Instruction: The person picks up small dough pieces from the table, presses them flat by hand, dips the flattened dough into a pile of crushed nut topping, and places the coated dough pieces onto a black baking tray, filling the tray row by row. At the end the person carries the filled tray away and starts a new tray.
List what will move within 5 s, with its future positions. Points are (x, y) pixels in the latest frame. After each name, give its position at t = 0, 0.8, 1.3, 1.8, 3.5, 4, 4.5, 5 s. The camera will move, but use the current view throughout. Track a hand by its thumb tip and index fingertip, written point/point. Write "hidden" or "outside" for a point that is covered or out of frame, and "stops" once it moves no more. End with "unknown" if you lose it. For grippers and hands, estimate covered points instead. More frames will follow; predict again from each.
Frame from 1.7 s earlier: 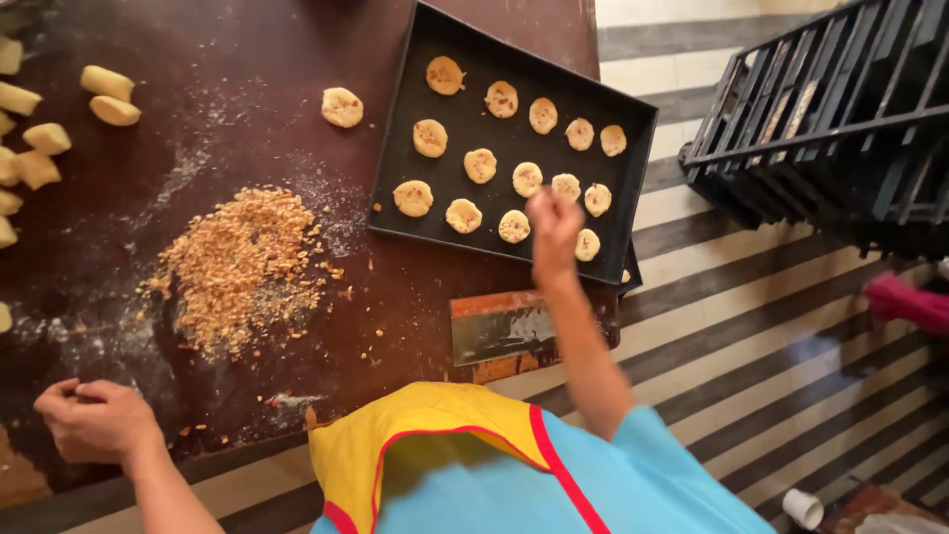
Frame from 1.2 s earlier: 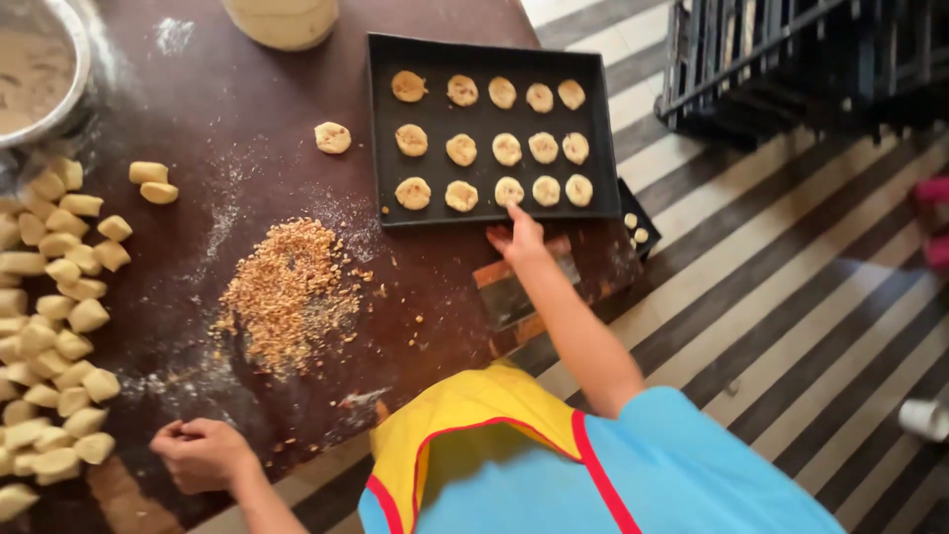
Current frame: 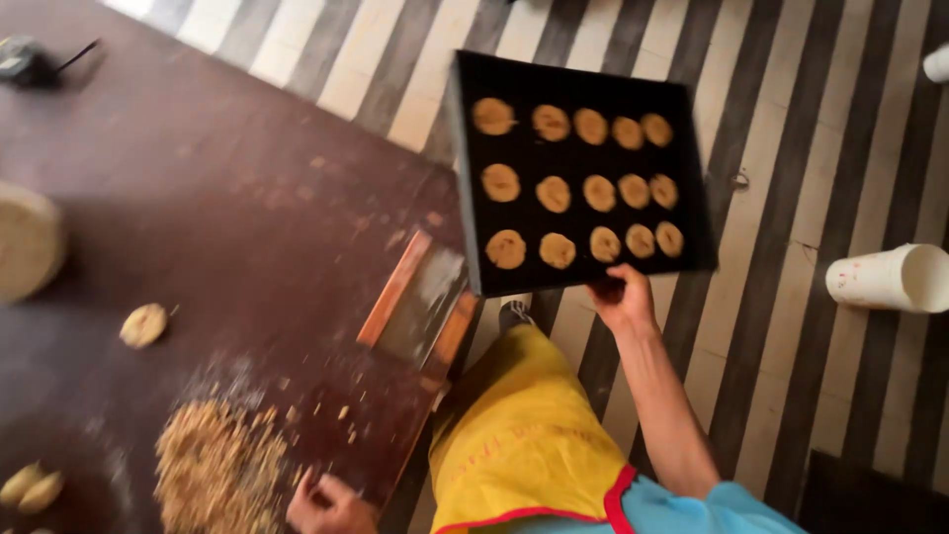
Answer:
black baking tray filled with dough rounds: (581, 175) (609, 49) outside (510, 97) stops
empty black baking tray: hidden hidden hidden hidden outside outside (742, 6) (557, 68)
left hand: (323, 456)/(312, 448) (429, 161)/(409, 138) unknown
right hand: (612, 267)/(605, 254) (603, 148)/(597, 146) (566, 94)/(562, 94) (629, 241)/(634, 244) outside unknown

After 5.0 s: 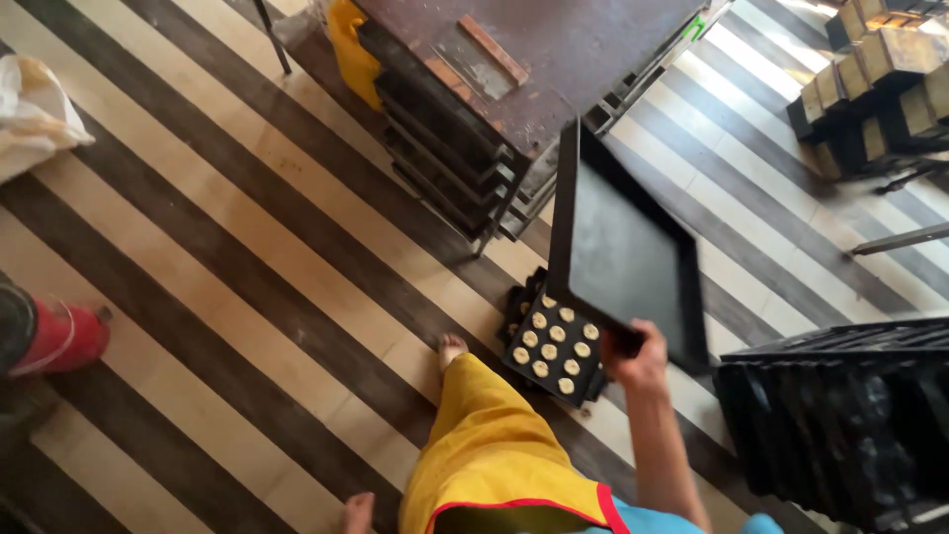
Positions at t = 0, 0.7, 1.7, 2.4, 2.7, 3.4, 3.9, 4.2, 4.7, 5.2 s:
empty black baking tray: (626, 245) (610, 67) outside stops
metal dough scraper with wooden handle: (482, 59) (482, 59) (482, 59) (483, 95) (488, 110) (440, 40) outside outside outside outside
left hand: (377, 482)/(370, 490) (347, 319)/(348, 326) outside (435, 84)/(452, 59) (453, 85)/(468, 64) (427, 70)/(455, 61) outside outside outside outside
right hand: (634, 321)/(625, 323) (592, 108)/(589, 113) outside (516, 124)/(553, 123) (533, 127)/(546, 140) (445, 61)/(457, 53) outside outside outside outside

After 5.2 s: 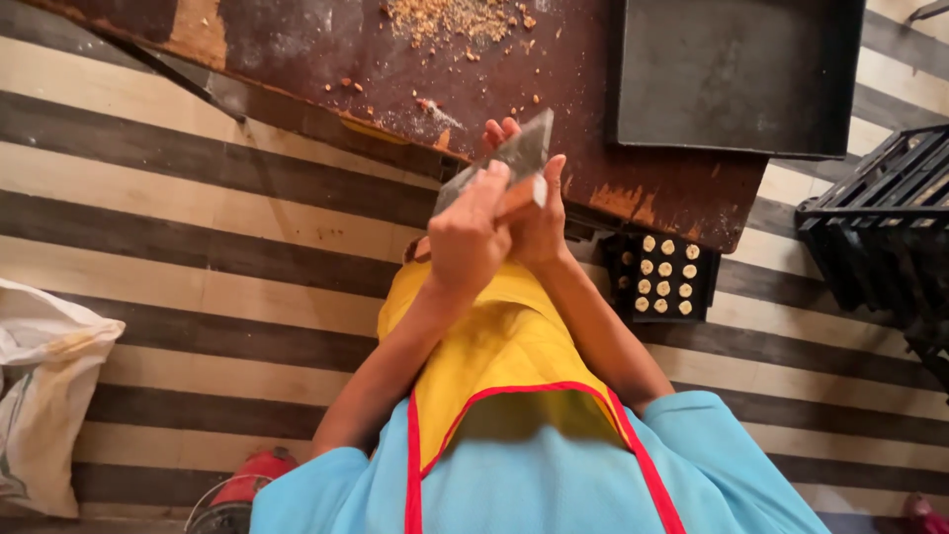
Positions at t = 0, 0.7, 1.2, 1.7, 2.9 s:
metal dough scraper with wooden handle: (497, 181) (512, 200) (330, 140) (293, 234) (335, 156)
flattened nut-coated dough round: outside outside outside outside (749, 157)
left hand: (491, 208)/(499, 164) (512, 232)/(528, 184) (297, 132)/(295, 130) (281, 221)/(254, 216) (231, 179)/(212, 180)
right hand: (570, 158)/(513, 123) (585, 157)/(525, 123) (568, 231)/(537, 231) (601, 145)/(596, 134) (680, 192)/(681, 173)

